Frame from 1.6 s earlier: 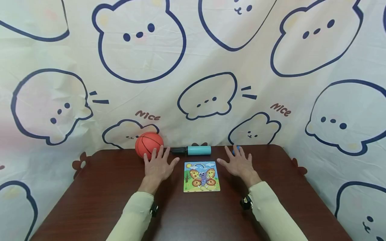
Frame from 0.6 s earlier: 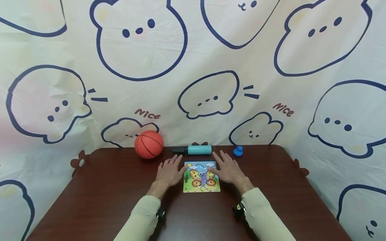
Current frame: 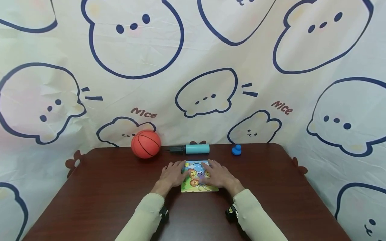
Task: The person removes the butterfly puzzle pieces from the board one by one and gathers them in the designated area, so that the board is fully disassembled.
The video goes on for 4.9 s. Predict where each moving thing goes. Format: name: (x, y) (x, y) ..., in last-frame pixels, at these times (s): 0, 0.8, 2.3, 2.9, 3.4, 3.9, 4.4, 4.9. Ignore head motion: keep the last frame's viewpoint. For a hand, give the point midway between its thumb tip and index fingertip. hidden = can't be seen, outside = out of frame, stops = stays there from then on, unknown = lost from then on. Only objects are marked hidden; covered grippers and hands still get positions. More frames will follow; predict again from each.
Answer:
puzzle corner piece with sun: (189, 165) (189, 165) (187, 164) (188, 164) (188, 163) (187, 167) (188, 182) (190, 197)
left hand: (184, 166) (184, 168) (181, 163) (182, 162) (182, 161) (181, 166) (181, 180) (183, 195)
right hand: (197, 172) (195, 175) (192, 176) (191, 177) (191, 178) (193, 175) (197, 174) (199, 173)

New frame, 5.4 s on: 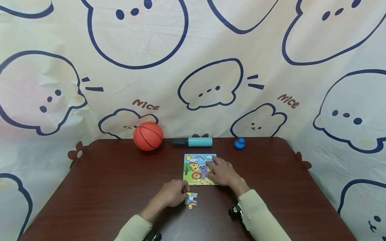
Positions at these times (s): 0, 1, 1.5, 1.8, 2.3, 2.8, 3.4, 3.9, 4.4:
blue puzzle piece with antenna: (200, 159) (200, 159) (200, 159) (200, 159) (200, 159) (200, 158) (201, 157) (201, 163) (205, 179)
left hand: (185, 194) (193, 169) (195, 162) (194, 161) (194, 163) (194, 162) (195, 155) (195, 162) (197, 175)

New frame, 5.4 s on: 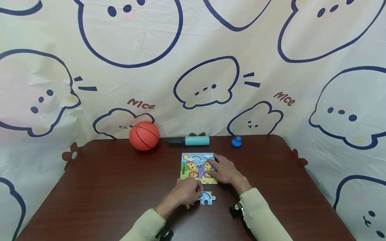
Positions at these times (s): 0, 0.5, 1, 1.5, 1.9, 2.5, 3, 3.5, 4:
puzzle corner piece with cloud: (209, 157) (209, 157) (209, 157) (209, 157) (209, 157) (209, 157) (208, 157) (207, 159) (207, 171)
left hand: (198, 193) (199, 183) (197, 164) (199, 161) (201, 162) (200, 160) (199, 157) (200, 162) (202, 174)

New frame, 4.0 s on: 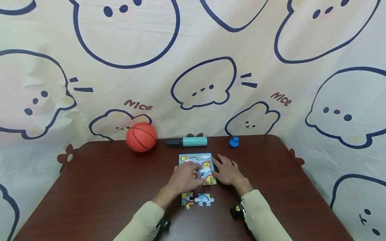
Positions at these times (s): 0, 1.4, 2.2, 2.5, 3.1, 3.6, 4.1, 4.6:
puzzle corner piece with cloud: (205, 172) (221, 198) stops
left hand: (200, 174) (215, 197) (188, 171) (185, 169) (184, 170) (184, 170) (182, 167) (180, 164)
right hand: (208, 165) (208, 165) (203, 166) (200, 168) (197, 172) stops

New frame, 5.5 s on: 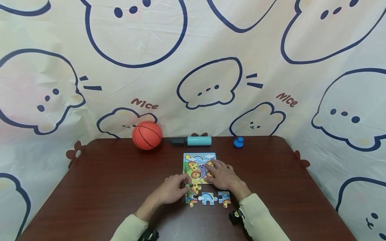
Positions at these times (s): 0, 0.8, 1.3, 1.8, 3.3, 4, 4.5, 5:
puzzle piece with tree and wing: (193, 189) (193, 211) (192, 215) stops
left hand: (187, 187) (185, 209) (187, 204) (190, 183) (195, 168) stops

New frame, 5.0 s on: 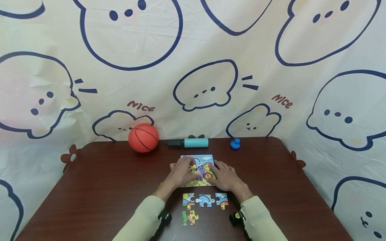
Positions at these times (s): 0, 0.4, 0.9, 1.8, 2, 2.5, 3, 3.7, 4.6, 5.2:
puzzle piece with purple butterfly body: (200, 170) (203, 177) (207, 197) (207, 221) stops
left hand: (193, 170) (196, 179) (199, 195) (198, 222) (198, 222) (203, 197) (200, 180) (200, 172) (200, 169) (201, 165)

